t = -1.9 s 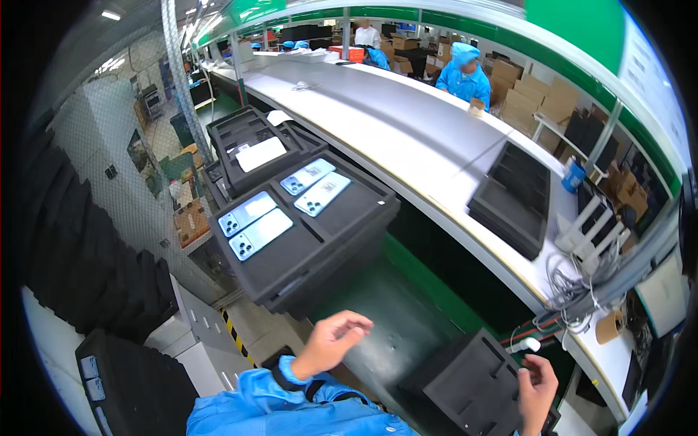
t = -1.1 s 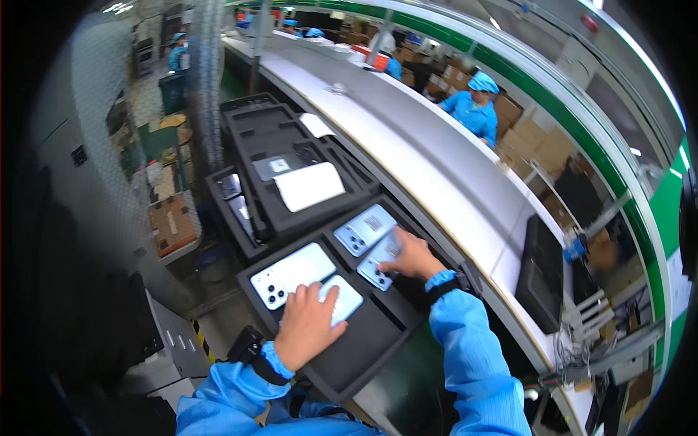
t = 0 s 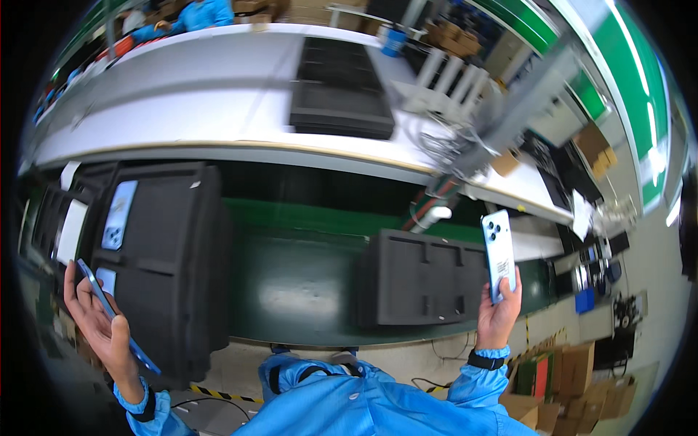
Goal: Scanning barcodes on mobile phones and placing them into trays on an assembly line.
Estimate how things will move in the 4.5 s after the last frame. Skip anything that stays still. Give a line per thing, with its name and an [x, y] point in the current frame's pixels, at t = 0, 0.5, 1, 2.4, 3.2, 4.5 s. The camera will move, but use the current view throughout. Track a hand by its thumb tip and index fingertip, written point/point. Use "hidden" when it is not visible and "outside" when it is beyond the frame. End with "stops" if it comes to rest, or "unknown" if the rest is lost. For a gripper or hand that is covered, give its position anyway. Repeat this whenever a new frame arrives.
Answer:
light blue smartphone: [118, 316] [425, 287] [443, 282] hidden [446, 285] [446, 285]
light blue smartphone: [499, 255] [502, 285] [493, 279] hidden [500, 282] [500, 282]
light blue smartphone: [105, 283] [105, 283] [105, 283] [109, 300] [79, 272] [410, 284]
light blue smartphone: [119, 215] [119, 215] [119, 215] [130, 216] [234, 221] [468, 284]
left hand: [115, 311]/[71, 264] [420, 303]/[450, 294] [430, 297]/[451, 301] [129, 288]/[114, 281] [79, 286]/[79, 270] [365, 218]/[377, 197]
right hand: [508, 276]/[514, 266] [501, 300]/[512, 296] [483, 298]/[495, 283] [134, 221]/[146, 177] [278, 248]/[282, 201] [463, 307]/[469, 296]

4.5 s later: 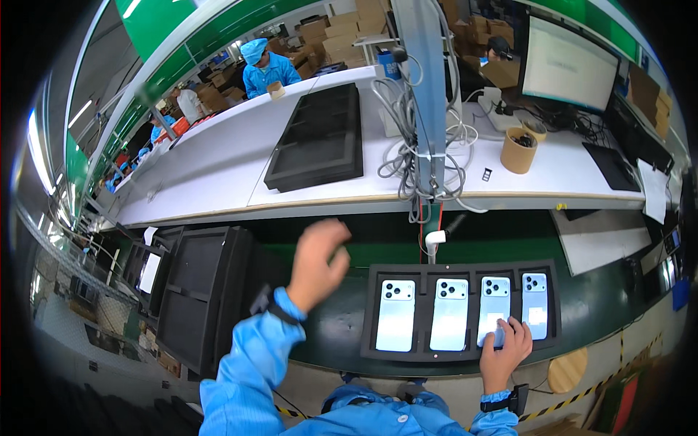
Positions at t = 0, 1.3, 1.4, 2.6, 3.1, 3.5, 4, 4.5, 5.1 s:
large black foam tray: [194, 296] [194, 296] [194, 296] [138, 293] hidden hidden hidden hidden hidden
four-slot black foam tray: [318, 133] [444, 306] [452, 308] hidden hidden hidden hidden [452, 308] [452, 308]
light blue smartphone: hidden hidden hidden hidden [155, 392] [155, 392] [155, 392] [155, 392] [142, 317]
left hand: [343, 253]/[347, 232] [307, 314]/[319, 281] [343, 318]/[349, 285] [143, 417]/[135, 396] unknown
right hand: [493, 339]/[501, 325] [543, 330]/[545, 316] [553, 328]/[557, 315] [191, 289]/[186, 275] unknown

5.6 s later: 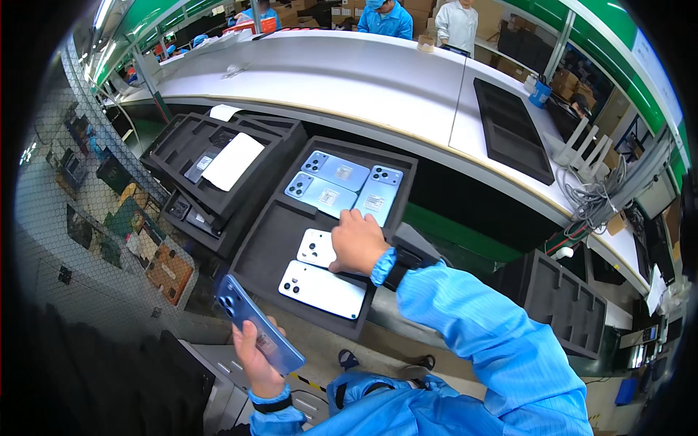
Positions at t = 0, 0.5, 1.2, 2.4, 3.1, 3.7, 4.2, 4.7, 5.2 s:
light blue smartphone: [260, 325] [405, 344] [568, 298] [565, 303] [565, 303] [565, 303] [565, 303] hidden hidden
light blue smartphone: [330, 252] [506, 239] [576, 320] [604, 314] [604, 314] [598, 321] [556, 338] stops
light blue smartphone: [322, 290] [322, 290] [322, 290] [308, 275] [506, 261] [499, 275] [478, 285] hidden hidden
light blue smartphone: [377, 195] [377, 195] [377, 195] [382, 193] [580, 335] [568, 312] [568, 312] hidden hidden
black foam tray loaded with phones: hidden hidden hidden hidden hidden hidden hidden [606, 248] [594, 237]
left hand: [243, 321]/[246, 311] [344, 329]/[345, 302] [544, 306]/[554, 277] [321, 286]/[324, 278] [512, 287]/[520, 292] [518, 306]/[517, 281] [477, 320]/[462, 311] [521, 398]/[517, 397] [517, 415]/[512, 415]
right hand: [330, 266]/[342, 238] [480, 245]/[480, 220] [584, 322]/[590, 313] [384, 203]/[390, 173] [587, 323]/[590, 321] [581, 329]/[586, 311] [590, 339]/[586, 339] [618, 267]/[610, 266] [604, 241]/[596, 240]

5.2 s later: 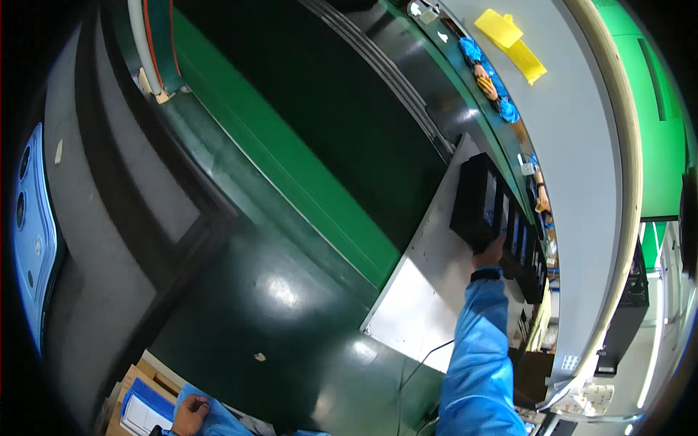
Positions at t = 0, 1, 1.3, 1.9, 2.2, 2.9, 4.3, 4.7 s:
four-slot black foam tray: [71, 251] [129, 40] [129, 102] [380, 362] [351, 279] [391, 329] [360, 324] [360, 324]
light blue smartphone: hidden hidden hidden [436, 420] [395, 329] [413, 379] [401, 410] [401, 410]
light blue smartphone: [35, 234] [73, 171] [131, 385] outside [264, 293] [312, 341] [333, 368] [333, 368]
light blue smartphone: hidden hidden hidden [470, 394] [434, 333] [441, 403] [439, 422] [422, 397]
light blue smartphone: hidden hidden hidden [390, 417] [340, 315] [372, 344] [386, 367] [386, 367]
black foam tray loaded with phones: [496, 221] hidden hidden [514, 205] stops
black handheld barcode scanner: [454, 399] [454, 399] [454, 399] [454, 399] [454, 399] hidden [449, 395] [435, 411]
right hand: [511, 233]/[498, 226] [269, 52]/[240, 61] [361, 393]/[278, 306] [406, 417]/[394, 396] [346, 413]/[350, 390] [457, 380]/[443, 369] [444, 401]/[449, 389] [426, 424]/[423, 416]

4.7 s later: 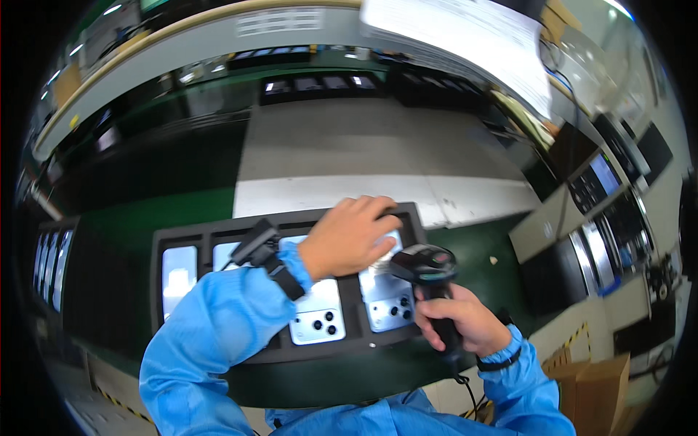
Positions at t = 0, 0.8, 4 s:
light blue smartphone: [384, 283] [409, 283] [403, 288]
black handheld barcode scanner: [433, 286] [483, 255] [467, 269]
left hand: [392, 244]/[398, 226] [418, 234]/[406, 216] [419, 233]/[410, 218]
right hand: [426, 309]/[421, 305] [477, 261]/[479, 253] [619, 331]/[628, 291]

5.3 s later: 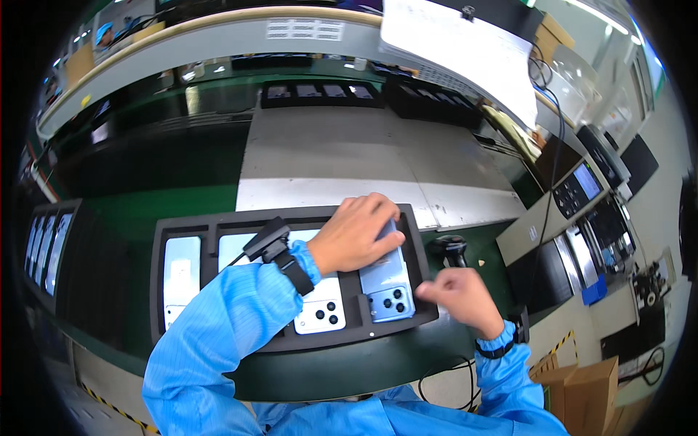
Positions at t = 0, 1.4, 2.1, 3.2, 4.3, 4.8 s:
light blue smartphone: [318, 294] [318, 294] [319, 279] [307, 285] [325, 273] [325, 281]
black handheld barcode scanner: [453, 256] [485, 284] [539, 308] [469, 272] [469, 272] hidden
left hand: [395, 240]/[391, 221] [334, 246]/[334, 230] [307, 239]/[311, 222] [327, 234]/[319, 219] [341, 234]/[331, 208] [350, 229]/[335, 205]
right hand: [423, 287]/[439, 298] [476, 305]/[474, 291] [523, 310]/[526, 305] [431, 269]/[423, 258] [568, 246]/[562, 239] unknown

